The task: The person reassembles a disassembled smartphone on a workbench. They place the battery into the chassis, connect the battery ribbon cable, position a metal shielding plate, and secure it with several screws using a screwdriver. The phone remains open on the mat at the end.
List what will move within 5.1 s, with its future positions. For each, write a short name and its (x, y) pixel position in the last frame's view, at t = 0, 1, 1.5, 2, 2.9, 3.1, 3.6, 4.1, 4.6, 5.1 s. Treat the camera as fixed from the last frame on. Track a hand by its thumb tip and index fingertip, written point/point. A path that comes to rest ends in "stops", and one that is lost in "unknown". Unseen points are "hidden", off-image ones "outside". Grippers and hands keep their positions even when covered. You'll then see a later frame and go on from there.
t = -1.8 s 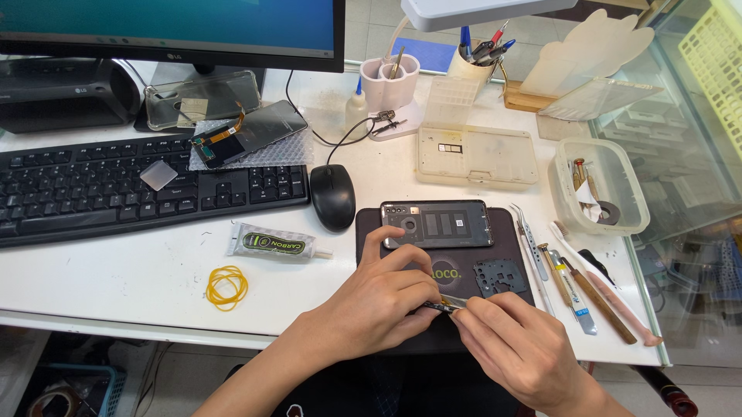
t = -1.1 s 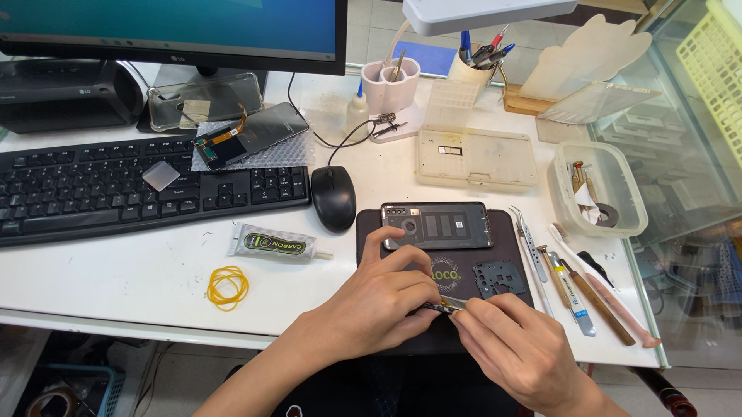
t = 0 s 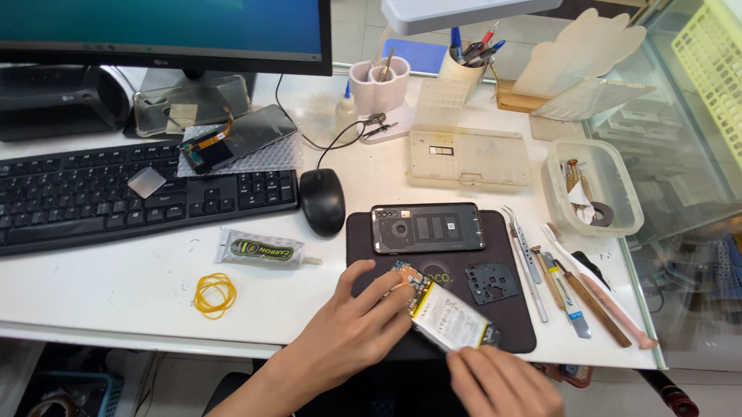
opened smartphone chassis with battery: (445, 313) (443, 328) (441, 331) (444, 325) (445, 318) stops
black motherboard shield plate: (492, 281) (498, 274) (501, 271) (466, 274) (441, 275) stops
left hand: (388, 328)/(399, 310) (418, 358)/(413, 352) (425, 363)/(416, 352) (419, 352)/(418, 340) (433, 324)/(414, 300) (434, 324)/(414, 298) (432, 321)/(415, 299) (429, 345)/(418, 320) (420, 330)/(416, 304) (421, 325)/(419, 301)
right hand: (461, 368)/(459, 353) (505, 313)/(494, 262) (505, 317)/(498, 274) (475, 327)/(469, 284) (450, 322)/(448, 286) (452, 323)/(447, 289) (449, 318)/(446, 285) (451, 310)/(443, 283) (452, 315)/(441, 287) (451, 321)/(444, 290)

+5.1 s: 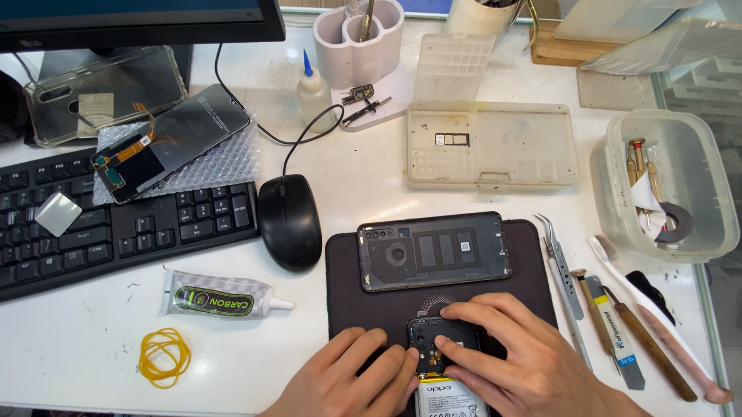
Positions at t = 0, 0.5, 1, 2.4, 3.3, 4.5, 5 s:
opened smartphone chassis with battery: (446, 380) (449, 377) (454, 378) (449, 381) (446, 381) (434, 347) (450, 359)
black motherboard shield plate: (441, 345) (450, 343) (457, 340) (445, 342) (440, 340) (444, 316) (444, 316)
brass precision screwdriver: (595, 312) (595, 312) (595, 312) (595, 312) (595, 312) (587, 291) (624, 154)
left hand: (414, 386)/(412, 355) (437, 392)/(424, 347) (456, 383)/(445, 325) (429, 402)/(442, 359) (417, 387)/(426, 315) (414, 395)/(429, 371) (433, 403)/(422, 364)
right hand: (452, 380)/(443, 343) (473, 336)/(458, 312) (465, 318)/(457, 302) (466, 355)/(445, 298) (459, 361)/(441, 303) (579, 314)/(588, 294) (635, 140)/(629, 136)

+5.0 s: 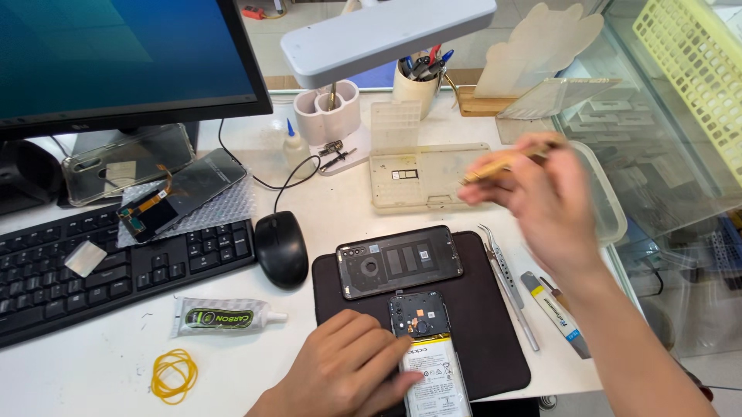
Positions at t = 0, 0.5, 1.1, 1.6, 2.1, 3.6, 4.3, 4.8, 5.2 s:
brass precision screwdriver: (504, 164) (411, 142) (417, 144) (441, 139) (435, 137) (400, 314) (445, 144) (436, 145) (441, 297)
left hand: (411, 380)/(398, 345) (396, 359)/(381, 343) (394, 354)/(384, 337) (395, 337)/(386, 323) (384, 299)/(375, 290) (383, 332)/(378, 317) (370, 322)/(364, 298) (364, 314)/(357, 301) (400, 335)/(386, 311)
right hand: (524, 158)/(520, 156) (399, 146)/(420, 122) (409, 146)/(429, 129) (430, 141)/(449, 122) (423, 142)/(437, 123) (398, 317)/(406, 292) (434, 138)/(458, 122) (425, 140)/(447, 123) (442, 295)/(453, 253)

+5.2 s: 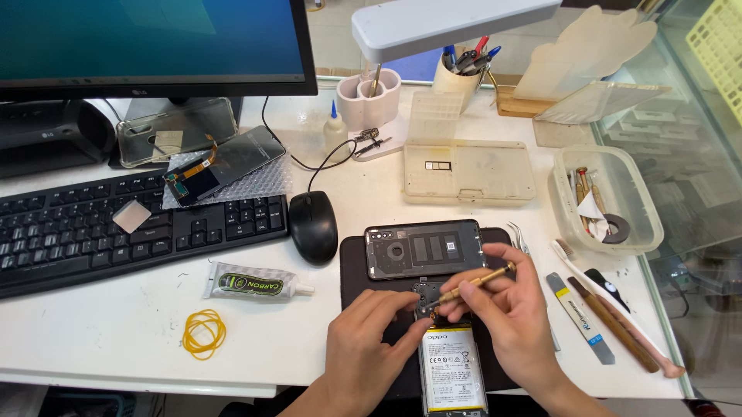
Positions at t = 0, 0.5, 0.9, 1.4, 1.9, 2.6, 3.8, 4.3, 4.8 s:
brass precision screwdriver: (471, 285) (469, 288) (470, 291) (470, 294) (519, 268) (499, 270) (472, 276) (477, 275) (453, 268)
left hand: (424, 320)/(412, 296) (425, 317)/(417, 312) (422, 316)/(417, 311) (424, 319)/(419, 310) (437, 332)/(430, 322) (450, 354)/(438, 340) (448, 358)/(440, 335) (437, 328)/(429, 298) (442, 330)/(427, 300)
right hand: (467, 287)/(480, 247) (465, 293)/(473, 258) (463, 297)/(475, 260) (463, 302)/(477, 264) (507, 277)/(542, 231) (490, 279)/(511, 236) (475, 285)/(473, 266) (474, 287)/(468, 260) (471, 286)/(459, 256)

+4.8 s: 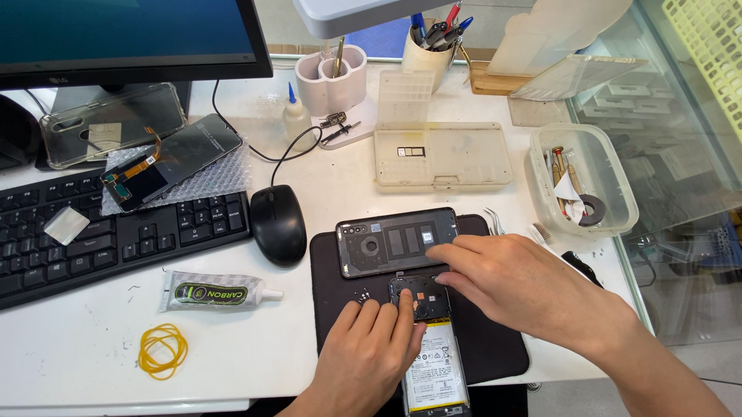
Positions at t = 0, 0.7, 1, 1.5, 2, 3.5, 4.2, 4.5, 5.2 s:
brass precision screwdriver: (430, 268) (397, 258) (394, 258) (470, 263) (473, 257) (467, 252) (452, 280) hidden hidden
left hand: (420, 331)/(404, 299) (417, 349)/(400, 340) (416, 346)/(400, 340) (413, 346)/(400, 330) (415, 344)/(403, 330) (413, 345)/(402, 330) stops
right hand: (448, 286)/(436, 254) (395, 270)/(396, 223) (390, 269)/(390, 225) (467, 268)/(487, 216) (469, 261)/(485, 215) (468, 243)/(474, 210) (442, 287)/(449, 261) (439, 283)/(439, 266) (439, 286)/(421, 262)

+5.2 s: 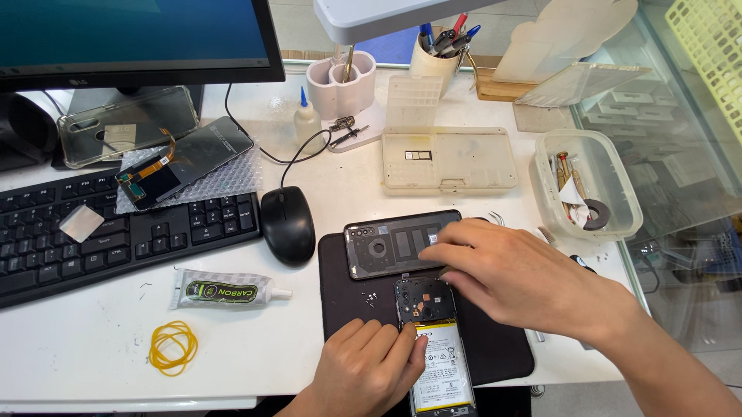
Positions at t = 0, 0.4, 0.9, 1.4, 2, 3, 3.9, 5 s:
brass precision screwdriver: hidden hidden hidden (406, 268) (432, 262) (472, 261) (473, 272) (453, 295)
left hand: (422, 345)/(407, 333) (419, 342)/(406, 331) (414, 336)/(403, 327) (418, 340)/(404, 323) (420, 342)/(405, 323) (418, 341)/(403, 324) (418, 342)/(404, 326) (405, 323)/(399, 316)
right hand: (446, 283)/(429, 260) (451, 281)/(436, 260) (443, 288)/(433, 267) (404, 275)/(404, 226) (431, 271)/(437, 220) (468, 262)/(476, 220) (465, 277)/(475, 235) (445, 303)/(454, 253)

